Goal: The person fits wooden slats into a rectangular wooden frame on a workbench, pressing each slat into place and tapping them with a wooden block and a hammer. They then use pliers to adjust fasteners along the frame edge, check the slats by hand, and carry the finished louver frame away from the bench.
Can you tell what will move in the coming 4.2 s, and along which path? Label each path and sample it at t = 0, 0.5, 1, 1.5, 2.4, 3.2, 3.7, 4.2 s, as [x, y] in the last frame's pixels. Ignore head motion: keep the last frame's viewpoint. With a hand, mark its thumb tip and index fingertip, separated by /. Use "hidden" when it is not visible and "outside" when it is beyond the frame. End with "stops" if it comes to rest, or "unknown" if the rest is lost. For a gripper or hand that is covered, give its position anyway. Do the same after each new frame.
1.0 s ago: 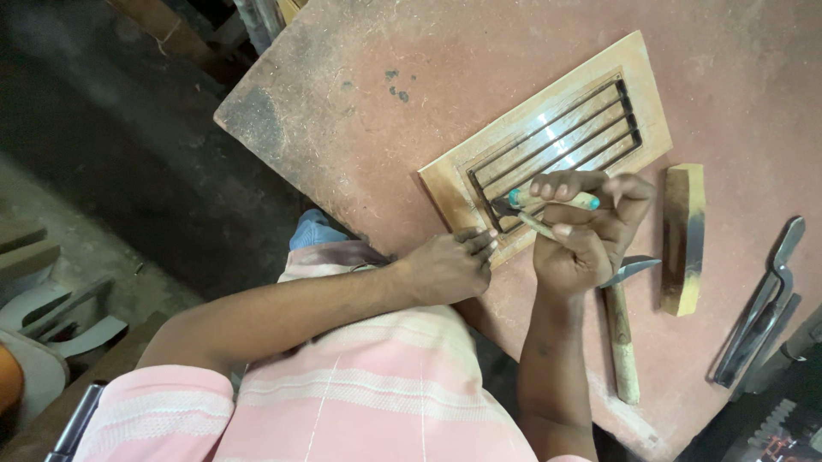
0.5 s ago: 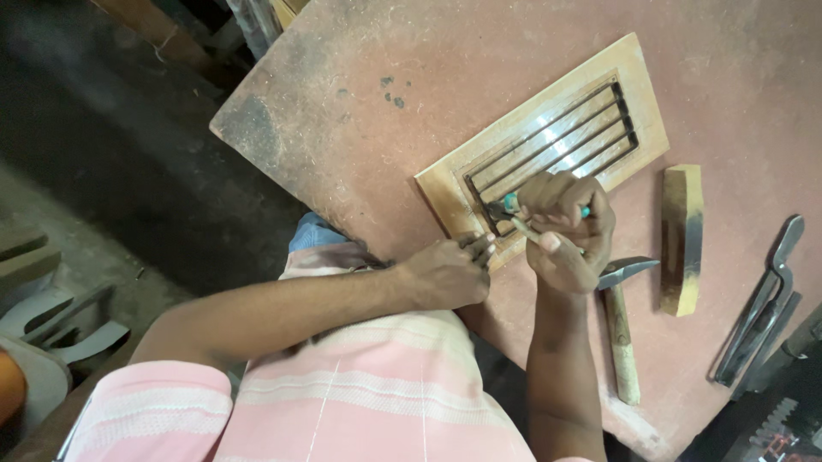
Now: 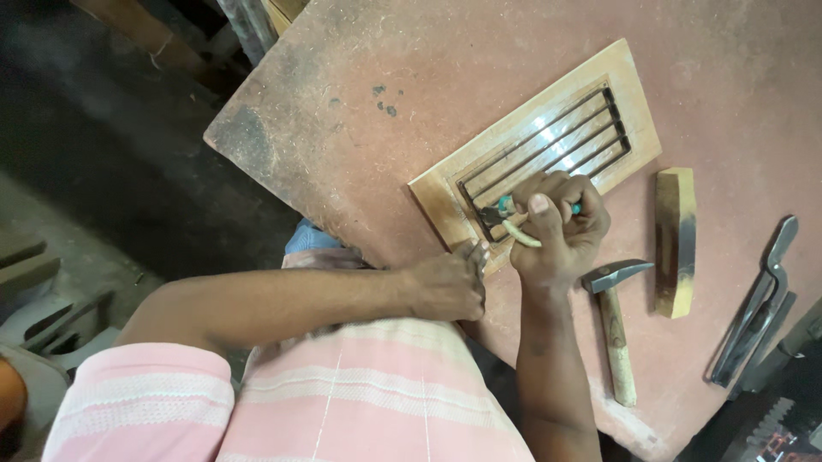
wooden slatted frame: [539, 159] [541, 161] [552, 179] [552, 186] stops
pliers with cream and teal handles: [520, 218] [569, 246] [553, 322] [578, 371] [536, 299] [527, 296] [533, 295] [537, 288]
left hand: [463, 306]/[465, 289] [456, 274]/[470, 256] [451, 267]/[453, 221] [452, 280]/[458, 246] stops
right hand: [538, 199]/[560, 222] [588, 266]/[650, 239] [584, 319]/[609, 318] [643, 440]/[621, 391] [615, 347]/[605, 318] [614, 337]/[598, 312] [621, 338]/[604, 311] [640, 315]/[610, 303]

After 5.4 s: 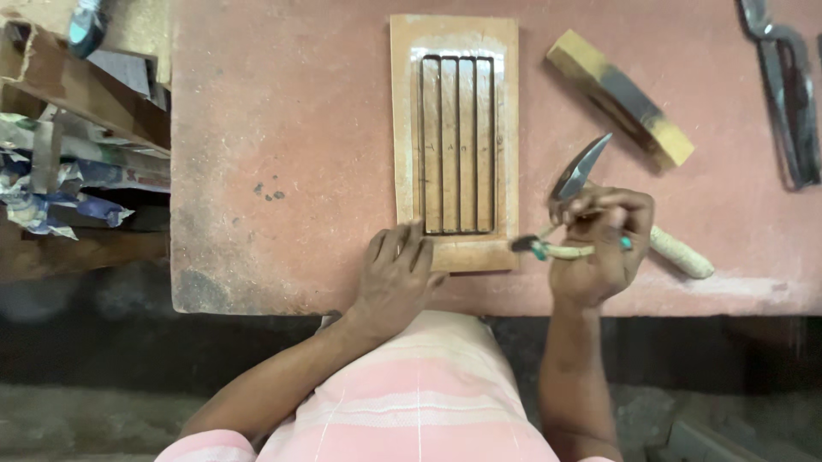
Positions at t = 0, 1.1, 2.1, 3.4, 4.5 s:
wooden slatted frame: [457, 144] [451, 162] outside outside outside
pliers with cream and teal handles: [563, 244] [611, 137] [611, 137] hidden hidden
left hand: [441, 279]/[427, 235] [421, 296]/[412, 235] [489, 320]/[518, 272] outside outside
right hand: [612, 204]/[598, 197] [498, 267]/[494, 241] outside/[818, 426] outside outside

